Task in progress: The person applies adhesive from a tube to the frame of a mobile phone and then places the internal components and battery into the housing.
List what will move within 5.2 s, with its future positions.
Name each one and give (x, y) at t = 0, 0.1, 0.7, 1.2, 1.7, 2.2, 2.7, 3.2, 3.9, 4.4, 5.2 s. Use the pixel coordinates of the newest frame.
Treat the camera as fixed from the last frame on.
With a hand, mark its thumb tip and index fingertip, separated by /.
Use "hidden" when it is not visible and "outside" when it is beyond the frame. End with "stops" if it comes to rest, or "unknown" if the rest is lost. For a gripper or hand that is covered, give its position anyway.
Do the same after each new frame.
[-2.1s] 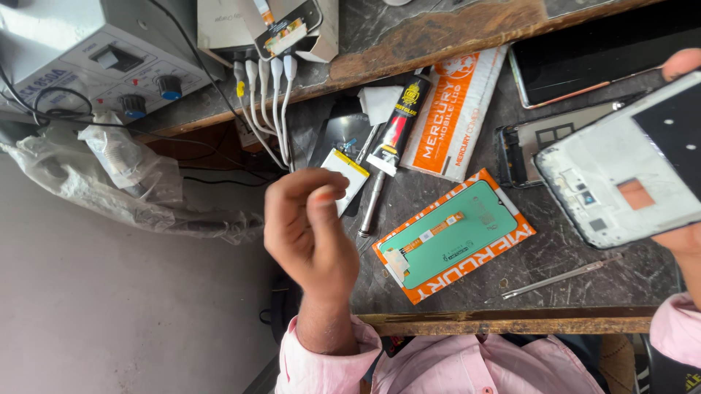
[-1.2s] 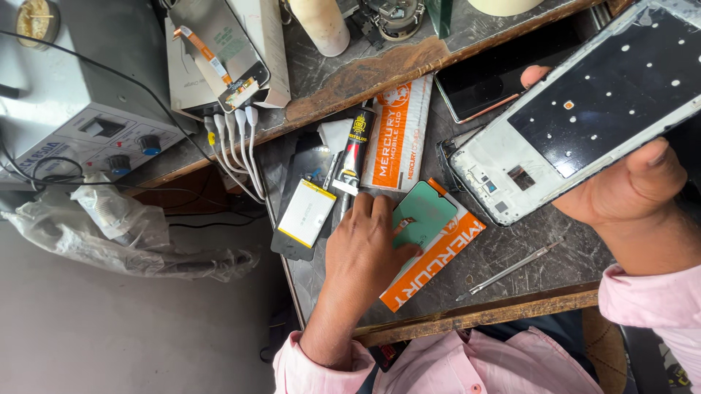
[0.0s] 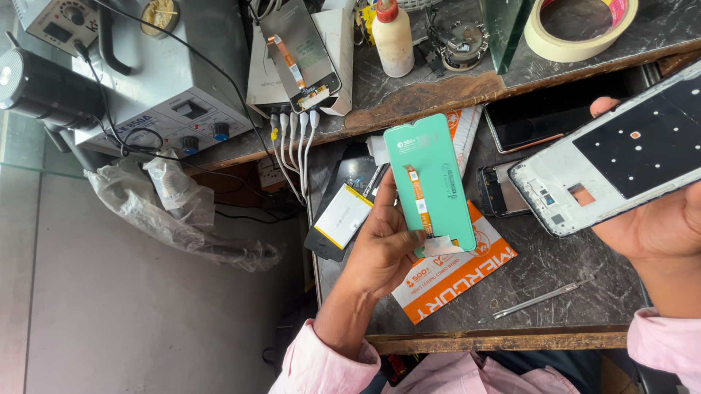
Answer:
phone housing frame: (627, 150) (630, 149) (648, 147) (627, 180) (583, 214) (553, 233) (597, 213) (578, 204) (535, 191) (575, 168) (533, 198)
green-backed replacement phone screen: (429, 185) (436, 187) (439, 194) (489, 221) (493, 217) (466, 199) (459, 194) (420, 194) (347, 194) (457, 204) (490, 210)
left hand: (424, 243)/(408, 157) (415, 252)/(413, 158) (381, 208)/(431, 163) (448, 216)/(491, 193) (460, 219)/(492, 184) (440, 197)/(488, 185) (441, 205)/(462, 165) (480, 223)/(467, 163) (358, 223)/(333, 175) (477, 266)/(428, 191) (491, 259)/(459, 197)
right hand: outside/(636, 113) outside/(640, 112) outside/(647, 111) outside/(623, 118) (668, 212)/(559, 152) (624, 226)/(519, 181) (662, 213)/(556, 157) (617, 199)/(542, 147) (584, 210)/(521, 134) (615, 191)/(571, 121) (542, 242)/(514, 176)

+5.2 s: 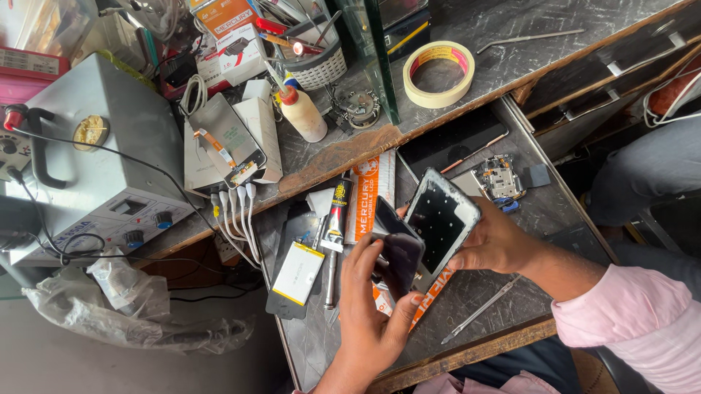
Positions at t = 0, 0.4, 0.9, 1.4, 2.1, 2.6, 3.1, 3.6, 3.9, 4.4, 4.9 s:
phone housing frame: (438, 230) (431, 239) (432, 239) (442, 235) (439, 249) (440, 253) (440, 252) (436, 253) stops
green-backed replacement phone screen: (396, 252) (366, 246) (376, 245) (409, 250) (419, 253) (425, 258) stops
left hand: (417, 293)/(375, 244) (384, 290)/(356, 240) (387, 291)/(366, 240) (415, 294)/(390, 247) (424, 298)/(399, 252) (428, 303)/(412, 259) (427, 306)/(414, 262) (423, 304)/(410, 260) (424, 305)/(412, 264) (427, 308)/(416, 265) (421, 305)/(408, 261)
right hand: (453, 267)/(421, 214) (451, 271)/(418, 220) (452, 272)/(422, 226) (444, 282)/(421, 234) (444, 295)/(414, 241) (448, 301)/(416, 241) (447, 298)/(417, 241) (444, 299)/(405, 220) (446, 298)/(406, 221) (459, 298)/(400, 223) (450, 294)/(406, 223)

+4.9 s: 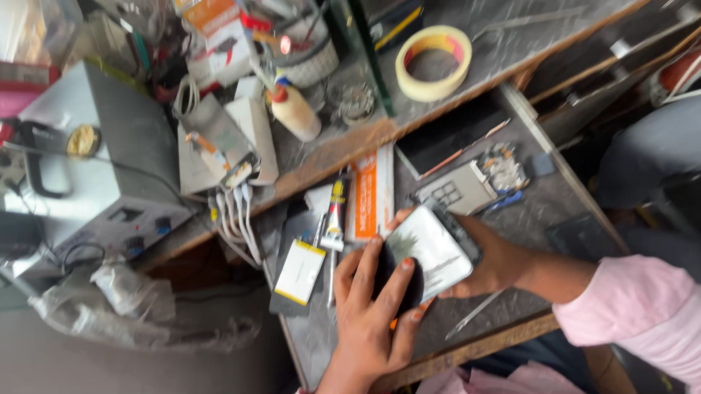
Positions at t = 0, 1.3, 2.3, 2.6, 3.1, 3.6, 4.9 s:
green-backed replacement phone screen: (424, 258) (389, 257) (423, 261) stops
left hand: (421, 306)/(406, 262) (386, 306)/(378, 257) (418, 306)/(406, 264) (420, 309)/(408, 265) (420, 308)/(408, 266) (422, 309)/(410, 265) (434, 307)/(417, 262)
right hand: (450, 294)/(403, 222) (448, 291)/(409, 218) (440, 303)/(396, 226) stops

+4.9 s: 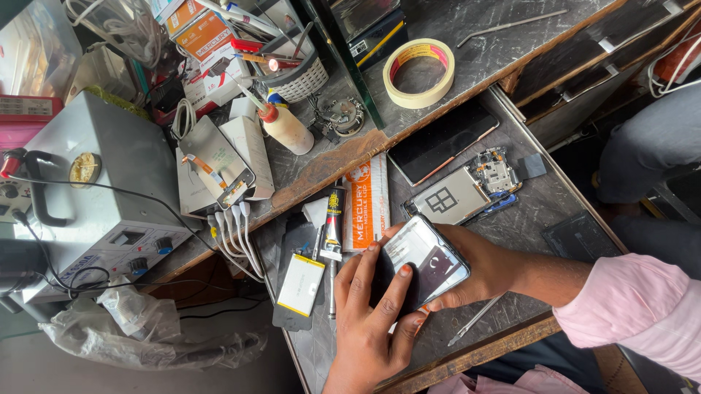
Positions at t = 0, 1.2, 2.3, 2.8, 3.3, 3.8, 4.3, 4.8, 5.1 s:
phone housing frame: (419, 269) (417, 267) (415, 261) (413, 267) (418, 329) (421, 328) (421, 330) (431, 337) (434, 318)
green-backed replacement phone screen: (418, 269) (417, 267) (415, 261) (413, 267) (418, 329) (421, 328) (421, 330) (431, 337) (434, 318)
left hand: (428, 312)/(408, 268) (427, 310)/(410, 267) (415, 300)/(410, 261) (417, 301)/(394, 258) (397, 293)/(375, 263) (444, 330)/(405, 271) (363, 290)/(358, 290) (379, 289)/(377, 289) (397, 300)/(380, 277)
right hand: (435, 312)/(391, 235) (431, 308)/(391, 232) (442, 301)/(399, 235) (415, 254)/(406, 251) (409, 318)/(414, 316) (409, 315)/(399, 310) (410, 319)/(416, 317) (423, 322)/(423, 322) (430, 300)/(418, 298)

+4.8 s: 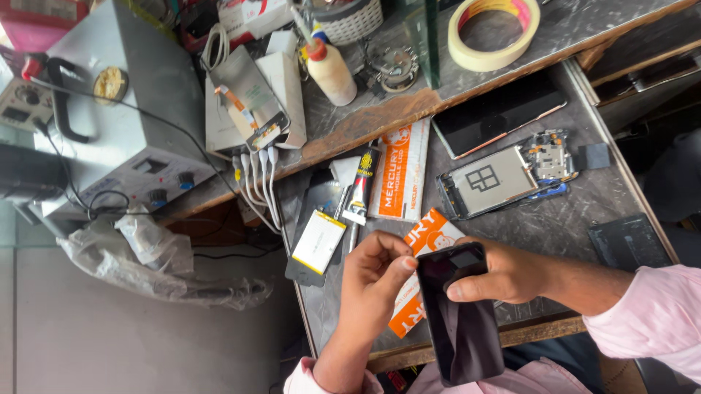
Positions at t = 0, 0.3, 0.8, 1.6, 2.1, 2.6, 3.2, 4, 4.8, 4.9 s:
phone housing frame: (460, 313) (467, 295) (500, 244) (513, 226) (510, 226) (503, 221) (497, 217) (454, 223) (452, 216) (452, 210)
green-backed replacement phone screen: (460, 313) (467, 295) (500, 244) (516, 227) (512, 227) (503, 221) (497, 217) (454, 223) (452, 216) (452, 210)
left hand: (412, 257)/(408, 257) (432, 271)/(415, 245) (450, 319)/(432, 252) (443, 307)/(442, 290) (454, 306)/(447, 287) (441, 292)/(435, 284) (423, 268)/(425, 270) (376, 244)/(378, 247) (387, 242)/(374, 238) (387, 243)/(373, 229)
right hand: (453, 297)/(451, 296) (463, 276)/(450, 272) (510, 223)/(477, 216) (543, 202)/(510, 194) (539, 199)/(506, 192) (520, 221)/(493, 187) (505, 219)/(493, 189) (487, 219)/(481, 207) (489, 203)/(484, 187) (491, 194)/(485, 172)

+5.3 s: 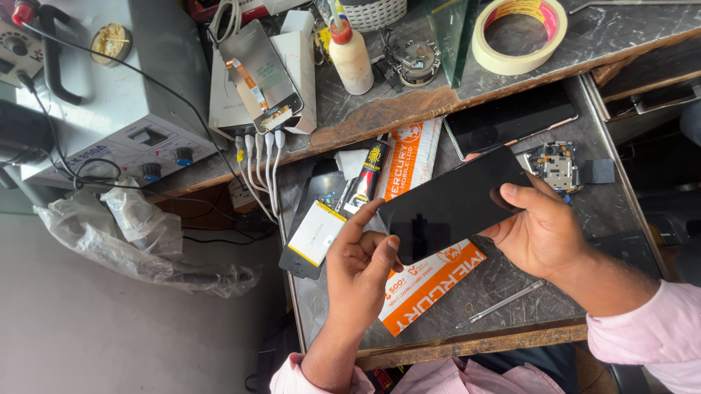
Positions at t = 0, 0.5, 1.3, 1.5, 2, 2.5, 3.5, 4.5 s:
phone housing frame: (456, 205) (455, 201) (457, 197) (457, 197) (456, 205) (431, 203) (431, 199) (435, 221)
green-backed replacement phone screen: (456, 205) (455, 201) (457, 197) (457, 197) (456, 205) (431, 203) (431, 199) hidden
left hand: (395, 243)/(381, 204) (401, 249)/(374, 194) (395, 242)/(370, 190) (397, 242)/(370, 191) (413, 253)/(369, 190) (380, 232)/(338, 188) (326, 221)/(307, 206) (380, 227)/(369, 198)
right hand: (509, 190)/(481, 162) (502, 192)/(485, 164) (490, 222)/(481, 164) (484, 224)/(481, 162) (502, 219)/(480, 168) (475, 222)/(457, 213) (480, 221)/(461, 209) (519, 171)/(465, 160)

